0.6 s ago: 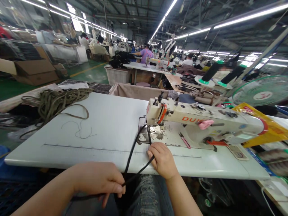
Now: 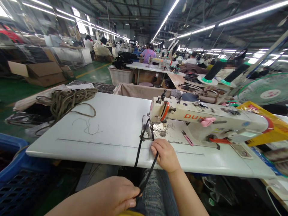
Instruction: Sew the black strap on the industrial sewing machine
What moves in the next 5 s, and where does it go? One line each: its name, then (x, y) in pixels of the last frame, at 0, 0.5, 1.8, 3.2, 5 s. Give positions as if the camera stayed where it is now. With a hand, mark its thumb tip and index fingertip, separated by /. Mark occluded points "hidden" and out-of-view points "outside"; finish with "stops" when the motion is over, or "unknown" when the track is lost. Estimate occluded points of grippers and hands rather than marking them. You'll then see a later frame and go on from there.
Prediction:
long black strap: (152, 167) (153, 167) (157, 187) (155, 170) (150, 163)
left hand: (138, 202)/(138, 207) outside outside (140, 215)/outside (120, 180)/(124, 182)
right hand: (152, 147)/(151, 146) (152, 144)/(150, 139) (151, 145)/(149, 141) (153, 145)/(150, 142) (153, 147)/(151, 145)

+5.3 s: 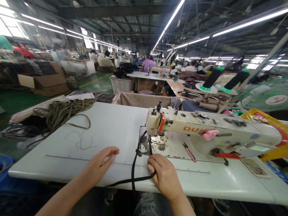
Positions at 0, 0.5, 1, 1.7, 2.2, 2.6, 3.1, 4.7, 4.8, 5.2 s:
long black strap: (144, 178) (143, 177) (143, 178) (141, 176) (142, 173) (143, 174) (151, 188) (145, 189) (147, 188) (144, 191)
left hand: (115, 155)/(118, 152) (112, 153)/(113, 150) (111, 152)/(111, 151) (112, 149)/(111, 151) (111, 148)/(111, 151) (115, 156)/(120, 154) outside unknown
right hand: (149, 165)/(147, 163) (151, 167)/(150, 171) (149, 169)/(151, 173) (149, 170)/(150, 172) (151, 169)/(150, 172) (150, 167)/(150, 169) (150, 165)/(148, 166) (148, 167)/(147, 160) stops

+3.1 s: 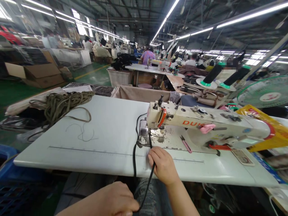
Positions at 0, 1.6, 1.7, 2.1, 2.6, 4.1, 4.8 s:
long black strap: (151, 175) (145, 175) (147, 175) (145, 178) (144, 179) (145, 174) (149, 174)

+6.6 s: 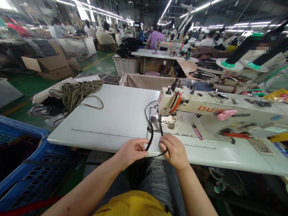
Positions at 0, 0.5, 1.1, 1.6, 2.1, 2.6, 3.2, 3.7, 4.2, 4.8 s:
long black strap: (158, 155) (152, 146) (154, 157) (158, 155) (158, 153) (158, 152) (159, 152) (182, 143) (178, 164) (176, 152)
left hand: (150, 155)/(151, 144) (144, 155)/(145, 157) (130, 147)/(125, 153) (126, 142)/(122, 147) (127, 141)/(122, 145) (125, 140)/(121, 143) (126, 141)/(123, 144) (164, 170)/(169, 155) (170, 168)/(164, 171) (168, 167)/(166, 167)
right hand: (161, 144)/(159, 141) (164, 151)/(156, 142) (182, 164)/(181, 168) (198, 165)/(195, 170) (198, 164)/(196, 169) (196, 163)/(195, 166) (198, 164)/(196, 167) (198, 170)/(194, 168) (194, 159)/(192, 161) (185, 160)/(179, 152)

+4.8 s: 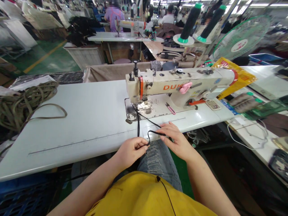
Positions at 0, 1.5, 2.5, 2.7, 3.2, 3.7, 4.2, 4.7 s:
long black strap: (154, 132) (153, 141) (153, 142) (151, 141) (148, 140) (148, 140) (148, 140) (145, 140)
left hand: (149, 148)/(149, 148) (142, 144)/(140, 148) (139, 143)/(137, 148) (129, 141)/(126, 146) (125, 139)/(122, 145) (124, 139)/(122, 145) (125, 139)/(122, 144) (118, 145)/(122, 146)
right hand: (161, 136)/(156, 132) (163, 138)/(164, 142) (167, 137)/(167, 141) (174, 136)/(173, 138) (174, 136)/(174, 140) (173, 136)/(173, 139) (173, 136)/(173, 139) (172, 135)/(170, 135)

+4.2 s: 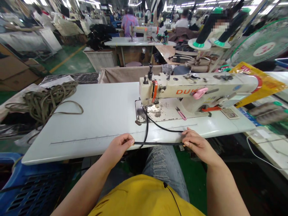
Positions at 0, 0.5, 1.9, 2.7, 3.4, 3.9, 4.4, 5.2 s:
long black strap: (158, 143) (154, 143) (157, 140) (152, 147) (150, 140) (150, 137) (151, 137) (147, 150)
left hand: (134, 140)/(132, 145) (128, 145)/(132, 146) (125, 145)/(129, 143) (114, 147)/(112, 152) (105, 136)/(103, 143) (104, 132)/(103, 138) (104, 132)/(103, 138) (145, 146)/(141, 151)
right hand: (184, 142)/(184, 145) (182, 142)/(180, 141) (189, 136)/(186, 133) (195, 144)/(194, 148) unknown

